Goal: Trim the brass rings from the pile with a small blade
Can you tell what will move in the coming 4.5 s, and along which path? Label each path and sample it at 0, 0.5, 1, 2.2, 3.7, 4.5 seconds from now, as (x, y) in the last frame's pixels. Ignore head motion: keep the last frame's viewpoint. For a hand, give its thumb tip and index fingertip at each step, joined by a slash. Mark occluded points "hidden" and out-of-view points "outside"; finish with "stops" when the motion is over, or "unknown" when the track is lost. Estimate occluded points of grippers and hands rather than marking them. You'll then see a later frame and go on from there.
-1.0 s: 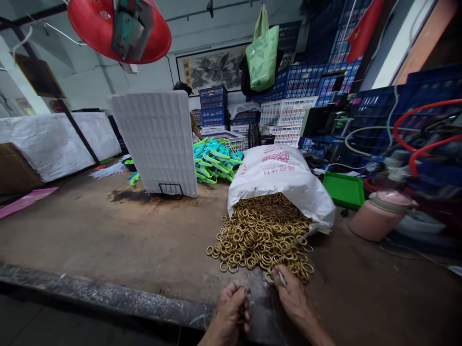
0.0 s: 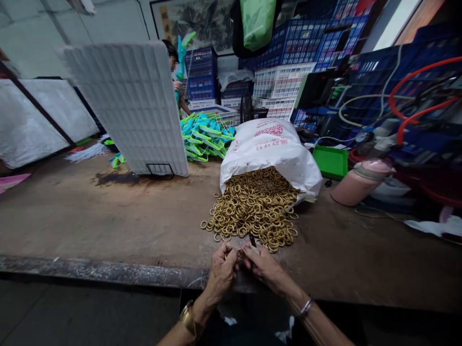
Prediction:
small blade with white-wrapped handle: (254, 246) (251, 245) (250, 248) (222, 243) (238, 247) (235, 255)
handful of brass rings: hidden hidden (228, 275) (203, 273) hidden hidden
left hand: (239, 247)/(237, 256) (238, 253)/(237, 263) (230, 252)/(230, 261) (206, 254)/(209, 252) (226, 249)/(228, 257) (225, 252)/(224, 263)

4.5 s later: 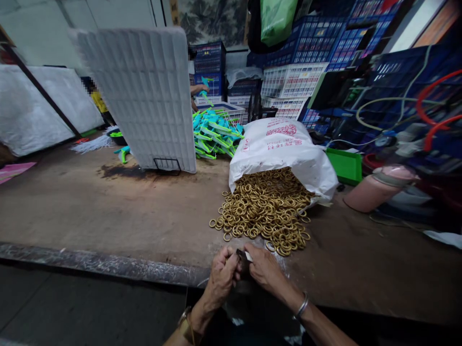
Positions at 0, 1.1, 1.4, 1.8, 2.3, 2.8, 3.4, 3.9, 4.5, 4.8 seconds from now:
small blade with white-wrapped handle: (245, 256) (248, 241) (251, 246) (246, 249) (249, 251) (251, 250) (242, 232) (241, 235) (255, 254) (254, 255)
brass ring: hidden (234, 247) (233, 251) (234, 252) (237, 253) (243, 270) hidden hidden hidden hidden
left hand: (240, 253)/(237, 264) (225, 252)/(224, 247) (232, 251)/(234, 257) (236, 254)/(235, 264) (233, 251)/(234, 263) (241, 271)/(242, 282) (257, 303)/(254, 315) unknown
right hand: (255, 264)/(245, 257) (236, 243)/(241, 252) (236, 248)/(239, 256) (237, 248)/(242, 256) (244, 253)/(242, 258) (258, 258)/(251, 252) (246, 235)/(244, 228) (250, 238)/(245, 235) (245, 263)/(248, 270) (242, 269)/(247, 277)

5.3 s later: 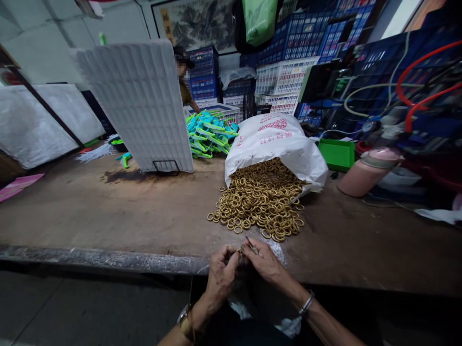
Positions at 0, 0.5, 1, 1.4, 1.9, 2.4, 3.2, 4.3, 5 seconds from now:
small blade with white-wrapped handle: (252, 246) (256, 242) (247, 255) (252, 231) (244, 228) (262, 233) (251, 240) (247, 248) (247, 231)
handful of brass rings: (240, 252) (243, 252) (241, 252) (239, 257) (229, 265) hidden hidden hidden (228, 267)
left hand: (240, 252)/(240, 261) (240, 250)/(242, 260) (241, 251)/(240, 260) (239, 254)/(239, 263) (229, 249)/(232, 260) (235, 239)/(236, 238) (243, 248)/(243, 254) (240, 245)/(240, 256) (233, 249)/(236, 249)
right hand: (241, 246)/(244, 256) (247, 245)/(247, 254) (255, 263)/(243, 258) (258, 237)/(254, 230) (251, 231)/(248, 228) (251, 230)/(251, 236) (241, 237)/(245, 248) (254, 256)/(245, 252) (252, 234)/(250, 231)

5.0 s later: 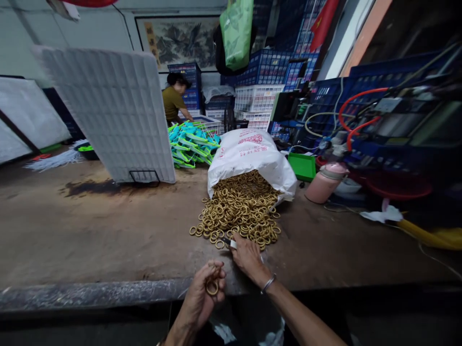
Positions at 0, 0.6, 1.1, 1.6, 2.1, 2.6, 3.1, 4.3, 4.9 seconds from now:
small blade with white-wrapped handle: (230, 243) (230, 258) (234, 250) (237, 252) (228, 263) (232, 246) (233, 243) (231, 250) (229, 252)
left hand: (217, 265)/(220, 265) (223, 255)/(223, 260) (223, 258)/(224, 269) (219, 257)/(219, 267) (218, 258)/(217, 268) (211, 260)/(213, 269) (210, 263)/(214, 268) (217, 260)/(219, 268) (216, 260)/(218, 272)
right hand: (236, 246)/(234, 243) (229, 259)/(226, 259) (224, 254)/(227, 266) (230, 255)/(230, 262) (236, 271)/(227, 264) (233, 247)/(235, 245) (236, 245)/(237, 241) (220, 255)/(224, 268) (220, 254)/(223, 264)

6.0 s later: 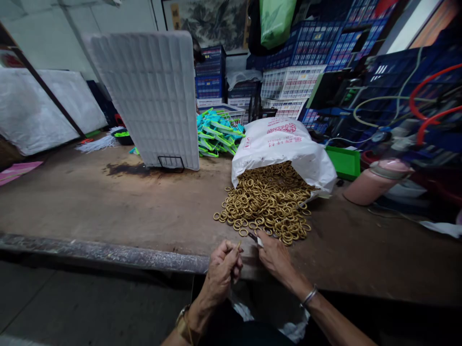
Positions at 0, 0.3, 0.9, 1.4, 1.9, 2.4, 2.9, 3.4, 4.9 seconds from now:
small blade with white-wrapped handle: (256, 239) (245, 249) (243, 234) (245, 233) (244, 244) (246, 244) (249, 239) (249, 245) (254, 233)
left hand: (238, 248)/(238, 254) (240, 251)/(239, 260) (217, 246)/(221, 248) (222, 248)/(222, 255) (231, 245)/(233, 248) (238, 247)/(237, 259) (237, 244)/(237, 256) (240, 237)/(238, 246) (242, 241)/(240, 252)
right hand: (263, 250)/(255, 243) (257, 255)/(247, 248) (247, 236)/(245, 232) (249, 236)/(247, 232) (246, 245)/(243, 244) (238, 243)/(241, 253) (241, 241)/(244, 250) (253, 251)/(243, 247) (244, 233)/(246, 244)

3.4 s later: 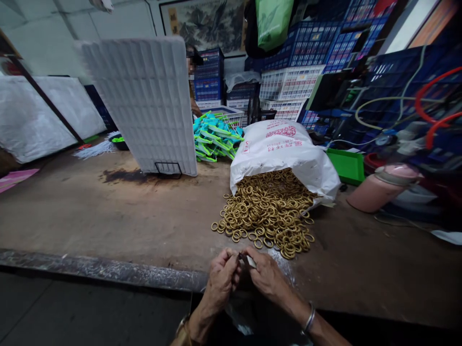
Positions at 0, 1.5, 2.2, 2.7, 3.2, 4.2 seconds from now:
small blade with white-wrapped handle: (248, 259) (253, 247) (269, 242) (254, 233) (257, 243) (273, 271)
left hand: (238, 253)/(237, 263) (240, 258)/(239, 269) (259, 309)/(256, 327) (266, 320)/(260, 334) (275, 342)/(263, 320) (255, 282)/(248, 266)
right hand: (253, 267)/(243, 262) (243, 248)/(246, 260) (267, 244)/(264, 241) (264, 240)/(259, 232) (269, 250)/(261, 242) (262, 267)/(261, 274)

